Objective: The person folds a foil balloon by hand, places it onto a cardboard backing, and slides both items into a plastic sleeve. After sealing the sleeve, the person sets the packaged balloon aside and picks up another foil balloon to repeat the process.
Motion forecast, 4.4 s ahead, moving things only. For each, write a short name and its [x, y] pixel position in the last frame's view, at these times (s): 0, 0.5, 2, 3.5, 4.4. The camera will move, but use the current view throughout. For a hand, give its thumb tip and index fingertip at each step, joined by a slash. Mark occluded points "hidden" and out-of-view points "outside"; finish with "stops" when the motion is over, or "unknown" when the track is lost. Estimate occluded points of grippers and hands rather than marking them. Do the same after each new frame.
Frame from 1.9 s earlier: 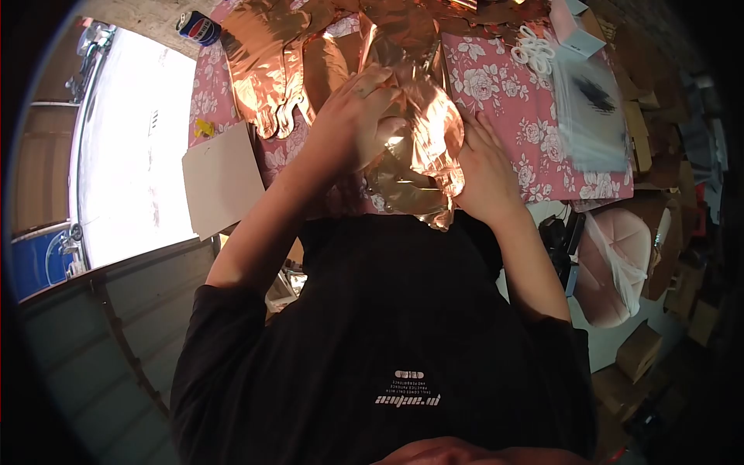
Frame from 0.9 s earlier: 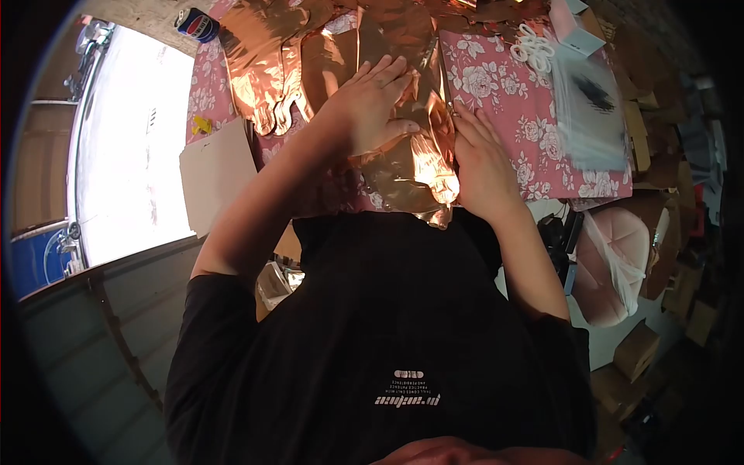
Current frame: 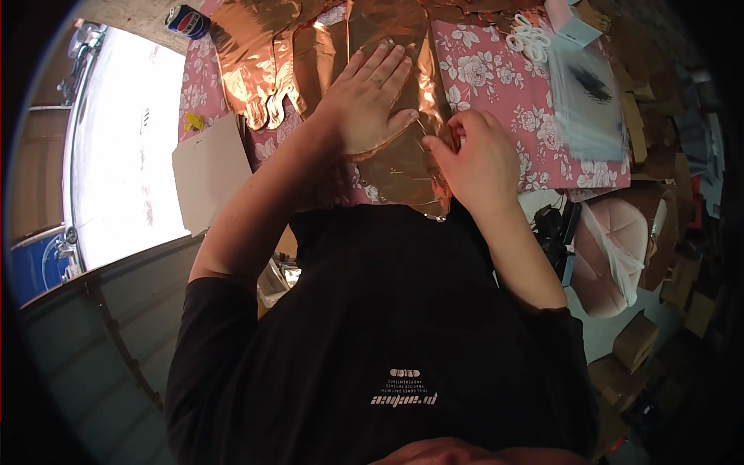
left hand: [411, 110]/[404, 57] [412, 108]/[404, 56] [410, 109]/[404, 59] [398, 97]/[397, 52] [416, 158]/[420, 121]
right hand: [433, 142]/[456, 124] [431, 134]/[443, 116] [440, 123]/[460, 105] [417, 113]/[433, 97] [435, 110]/[438, 98]

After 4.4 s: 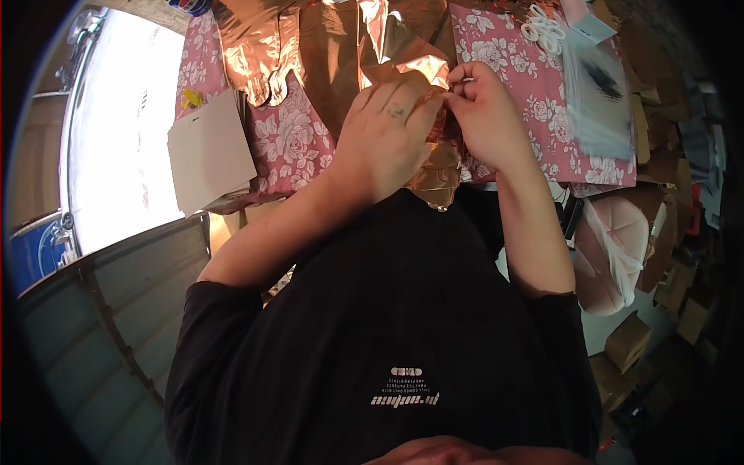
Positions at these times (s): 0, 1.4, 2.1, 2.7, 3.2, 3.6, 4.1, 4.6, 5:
copper foil balloon: [409, 76] [417, 85] [408, 70] [407, 51] [408, 83] [429, 117] [421, 115] [418, 124] [418, 124]
cardboard backing card with FALL print: [210, 151] [210, 151] [210, 151] [203, 162] [316, 38] [411, 62] [417, 58] stops
left hand: [427, 140]/[434, 102] [434, 153]/[439, 124] [433, 157]/[432, 127] [424, 159]/[437, 125] [430, 160]/[428, 126] [435, 164]/[436, 125] [424, 181]/[423, 152] [385, 75]/[406, 58] [387, 81]/[406, 66]
right hand: [448, 92]/[451, 80] [463, 142]/[462, 128] [442, 109]/[440, 86] [245, 196]/[242, 185] [436, 83]/[405, 52] [467, 105]/[455, 91] [467, 96]/[453, 84] [470, 96]/[453, 88] [466, 131]/[451, 108]

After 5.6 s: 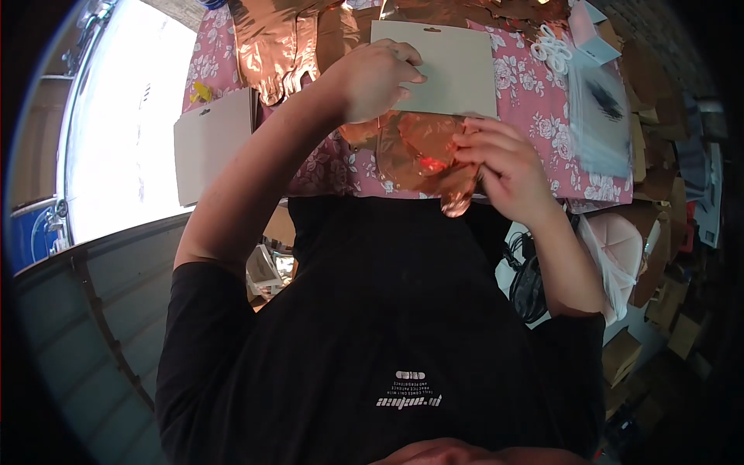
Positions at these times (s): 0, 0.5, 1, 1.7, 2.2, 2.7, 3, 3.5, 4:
copper foil balloon: [428, 134] [431, 73] [431, 69] [427, 72] [426, 76] [428, 69] [430, 68] [433, 66] [433, 20]
cardboard backing card with FALL print: [435, 69] [404, 29] [392, 30] [428, 36] [428, 36] [428, 36] [431, 33] outside [435, 79]
left hand: [401, 88]/[419, 76] [367, 81]/[384, 75] [372, 72]/[386, 74] [425, 153]/[433, 100] [410, 155]/[398, 89] [439, 157]/[431, 96] unknown
right hand: [483, 165]/[462, 152] [472, 67]/[459, 61] [470, 103]/[474, 74] [470, 93]/[484, 74] [470, 95]/[483, 77] [472, 93]/[482, 81] [482, 45]/[474, 15] [518, 15]/outside [491, 122]/[460, 92]

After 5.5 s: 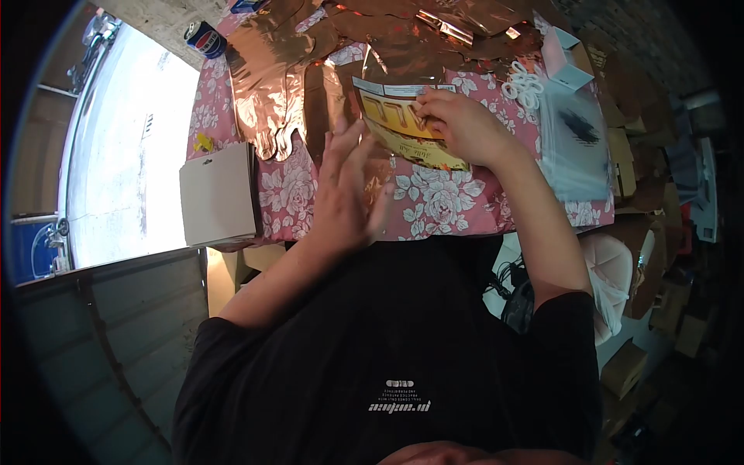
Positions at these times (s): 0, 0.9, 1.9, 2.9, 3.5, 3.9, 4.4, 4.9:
copper foil balloon: [405, 64] [400, 64] [404, 64] [403, 113] [409, 114] [411, 114] [414, 115] [406, 110]
cardboard backing card with FALL print: [409, 126] [414, 127] [414, 126] [425, 153] [416, 156] [457, 166] [476, 172] [476, 172]
left hand: [389, 186]/[377, 142] [411, 144]/[410, 108] [406, 139]/[410, 106] [397, 100]/[410, 68] [395, 117]/[404, 86] unknown
right hand: [437, 126]/[424, 114] [423, 61]/[440, 59] [424, 61]/[422, 50] [445, 118]/[424, 110] [434, 157]/[453, 95] [495, 190]/[498, 151] [415, 152]/[416, 135] [412, 141]/[411, 129]

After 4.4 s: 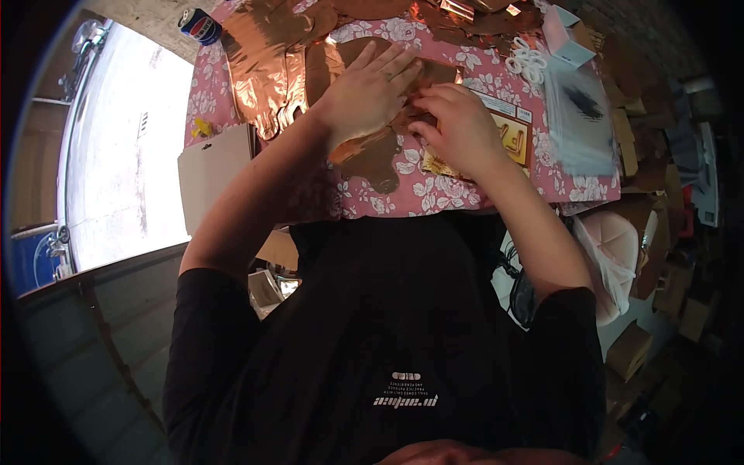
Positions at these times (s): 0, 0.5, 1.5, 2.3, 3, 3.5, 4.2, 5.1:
copper foil balloon: [421, 87] [413, 82] [410, 87] [409, 92] [409, 93] [417, 128] [405, 117] [411, 114]
cardboard backing card with FALL print: [500, 134] [500, 134] [500, 134] [500, 134] [480, 158] [407, 87] [391, 95] [400, 113]
small white ribbon coil: hidden hidden hidden [477, 52] [404, 101] hidden hidden hidden
left hand: [401, 94]/[413, 61] [399, 117]/[404, 102] [388, 131]/[395, 120] [386, 145]/[400, 125] [385, 144]/[398, 124] [385, 149]/[393, 133] [391, 151]/[399, 124] [392, 157]/[396, 136]
right hand: [423, 125]/[424, 107] [420, 114]/[418, 101] [423, 126]/[420, 118] [474, 61]/[483, 60] [512, 210]/[499, 186] [452, 117]/[430, 97] [421, 153]/[412, 133] [418, 94]/[413, 72]

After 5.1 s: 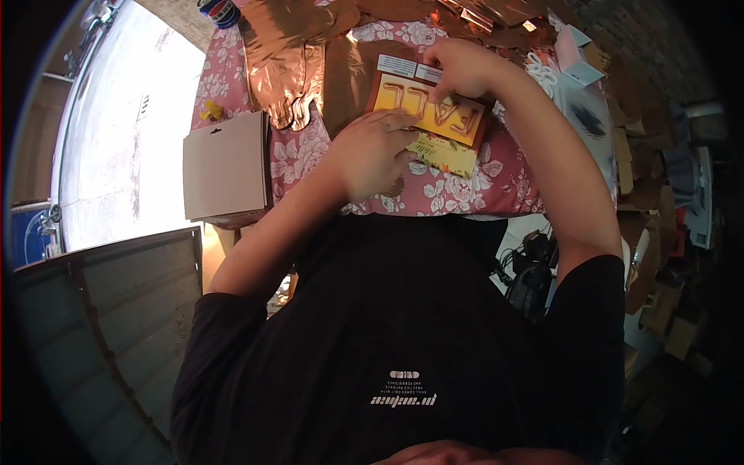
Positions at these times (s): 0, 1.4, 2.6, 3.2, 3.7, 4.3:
copper foil balloon: [428, 116] [453, 136] [462, 184] [455, 187] [462, 189] [487, 193]
cardboard backing card with FALL print: [430, 114] [450, 124] [466, 174] [460, 177] [470, 181] [493, 187]
left hand: [408, 157]/[412, 137] [427, 144]/[430, 130] [445, 176]/[456, 154] [428, 182]/[439, 168] [439, 180]/[448, 167] [471, 164]/[474, 164]
right hand: [435, 98]/[432, 76] [480, 184]/[496, 175] [509, 163]/[504, 161] [516, 158]/[507, 145] [512, 172]/[511, 155] [518, 200]/[518, 188]

